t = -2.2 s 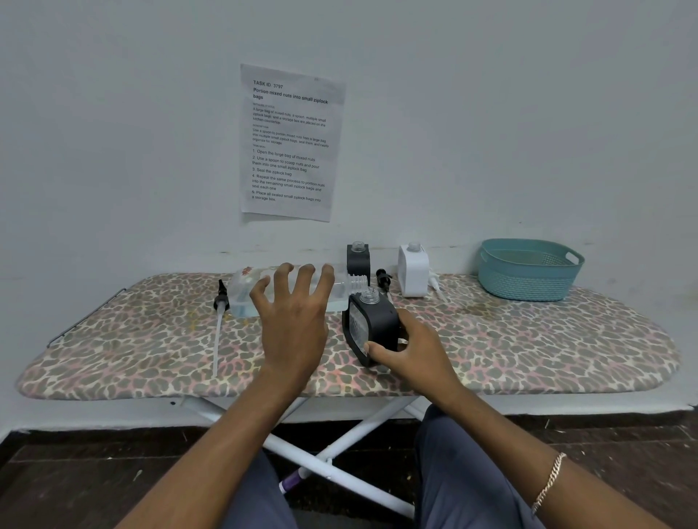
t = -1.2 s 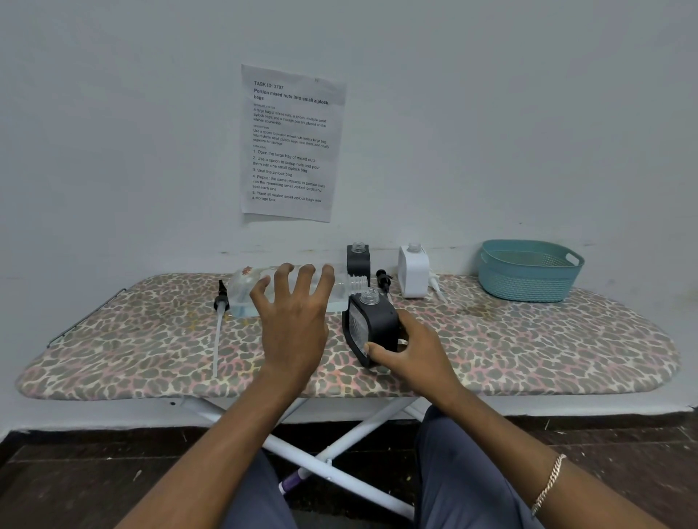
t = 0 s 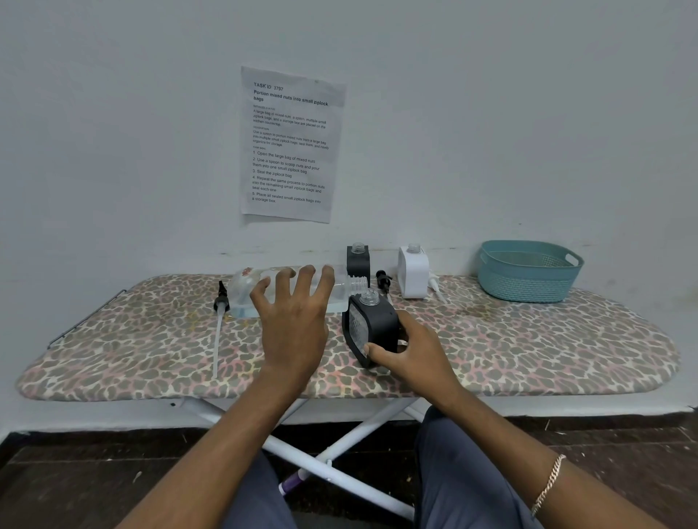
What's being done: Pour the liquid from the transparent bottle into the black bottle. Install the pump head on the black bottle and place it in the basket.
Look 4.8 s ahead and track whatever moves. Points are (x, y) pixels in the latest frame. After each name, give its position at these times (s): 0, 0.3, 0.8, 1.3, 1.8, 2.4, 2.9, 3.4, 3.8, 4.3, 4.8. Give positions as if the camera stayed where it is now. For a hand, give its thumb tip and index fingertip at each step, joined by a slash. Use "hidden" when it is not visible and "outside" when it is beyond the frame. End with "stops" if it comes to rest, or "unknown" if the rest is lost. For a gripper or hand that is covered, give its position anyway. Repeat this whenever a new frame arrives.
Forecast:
transparent plastic bottle: (297, 292) (296, 295) (300, 289) (275, 294) stops
black square dispenser bottle: (371, 328) (371, 328) (370, 328) (369, 328) (363, 326) (361, 328) (354, 326) (350, 324) stops
left hand: (297, 317)/(318, 272) (300, 318)/(318, 273) (312, 307)/(299, 265) (291, 284)/(258, 272) (290, 289)/(253, 276) (344, 288)/(309, 266) (377, 342)/(344, 297) (350, 341)/(338, 296) (347, 344)/(336, 305) stops
right hand: (367, 346)/(377, 316) (368, 346)/(377, 318) (370, 346)/(378, 317) (365, 345)/(376, 315) (352, 345)/(367, 316) (344, 349)/(367, 325) (379, 354)/(367, 327) (369, 238)/(364, 234) (322, 259)/(323, 249) (326, 269)/(328, 258) (324, 278)/(325, 270)

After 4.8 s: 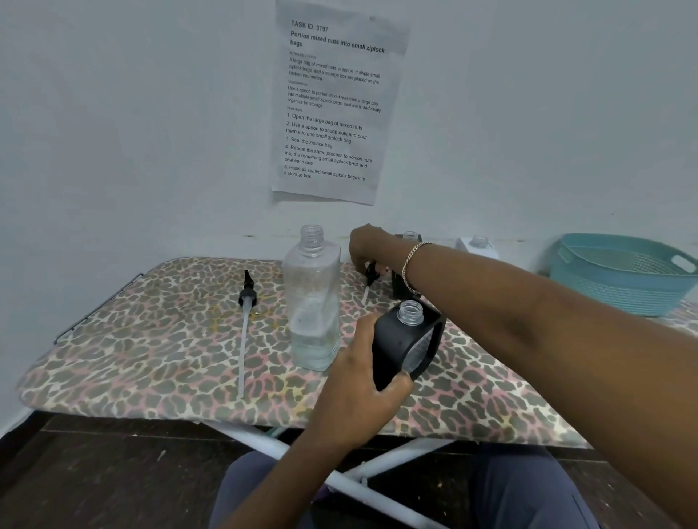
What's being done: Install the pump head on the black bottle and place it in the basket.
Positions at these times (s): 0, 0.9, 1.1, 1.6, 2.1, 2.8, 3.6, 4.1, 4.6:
black pump head with short tube: (372, 273) (434, 199) (447, 217) (419, 279) (417, 308) stops
right hand: (366, 272)/(368, 263) (438, 204)/(444, 192) (448, 227)/(454, 211) (419, 286)/(425, 267) (417, 317)/(421, 296) (416, 316)/(408, 294) (409, 314)/(412, 292) (400, 317)/(417, 299) (415, 320)/(409, 293)

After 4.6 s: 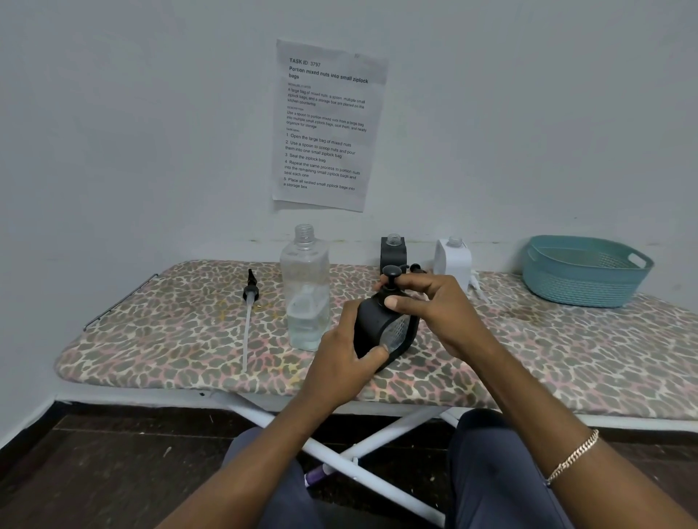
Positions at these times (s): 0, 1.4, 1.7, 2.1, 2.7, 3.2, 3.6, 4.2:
black square dispenser bottle: (386, 330) (382, 331) (384, 331) (414, 331) (534, 231) (613, 209) (603, 247) (605, 264)
black pump head with short tube: (390, 289) (387, 288) (389, 290) (418, 289) (544, 189) (627, 174) (610, 221) (613, 244)
left hand: (385, 343)/(375, 310) (385, 342)/(371, 311) (386, 342)/(369, 318) (404, 335)/(400, 301) (525, 220)/(519, 194) (588, 202)/(564, 184) (576, 247)/(580, 241) (570, 265)/(594, 259)
right hand: (389, 301)/(385, 280) (377, 298)/(387, 277) (387, 312)/(385, 281) (436, 317)/(424, 281) (566, 215)/(562, 200) (629, 195)/(645, 194) (608, 236)/(639, 246) (602, 254)/(629, 266)

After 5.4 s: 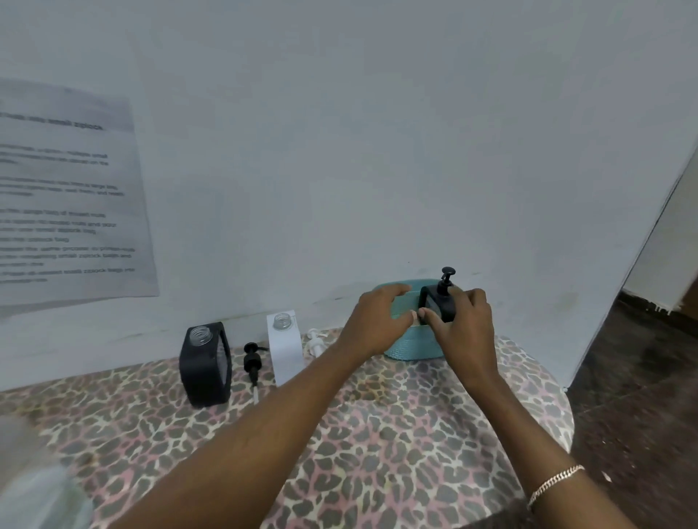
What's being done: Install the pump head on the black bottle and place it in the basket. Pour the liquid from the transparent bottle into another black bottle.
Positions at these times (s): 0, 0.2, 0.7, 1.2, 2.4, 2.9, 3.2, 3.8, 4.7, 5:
transparent plastic bottle: (31, 485) (31, 485) (31, 485) (31, 485) (17, 480) (85, 469) (106, 474) (93, 488) (75, 491) (72, 489)
black square dispenser bottle: (206, 364) (206, 364) (206, 364) (206, 364) (199, 372) (217, 443) (224, 492) (211, 513) (203, 523) (201, 527)
left hand: (412, 311)/(407, 285) (382, 327)/(374, 298) (219, 420)/(208, 378) (2, 515)/outside (23, 520)/outside (71, 524)/(28, 487) outside/(51, 481) outside/(65, 476) outside/(60, 475) outside/(63, 472)
right hand: (423, 311)/(447, 291) (398, 323)/(424, 300) (248, 388)/(277, 347) (159, 399)/(193, 358) (176, 385)/(201, 373) (197, 471)/(221, 433) outside/(227, 476) outside/(210, 499) outside/(198, 516) outside/(197, 524)

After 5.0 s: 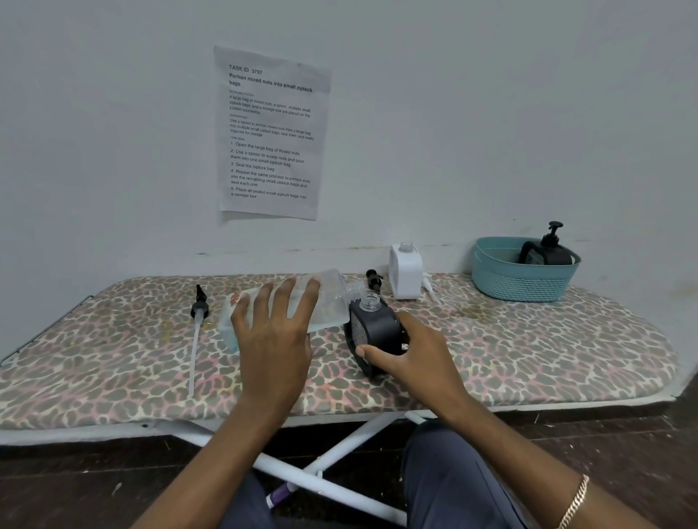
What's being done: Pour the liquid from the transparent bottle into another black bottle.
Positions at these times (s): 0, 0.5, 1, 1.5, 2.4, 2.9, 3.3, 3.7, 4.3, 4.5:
left hand: (285, 335)/(304, 281) (283, 330)/(305, 276) (277, 329)/(306, 275) stops
right hand: (360, 349)/(378, 325) (360, 347)/(378, 325) (361, 348)/(378, 324) (360, 347)/(377, 322) (368, 348)/(377, 325) (370, 350)/(377, 327) stops

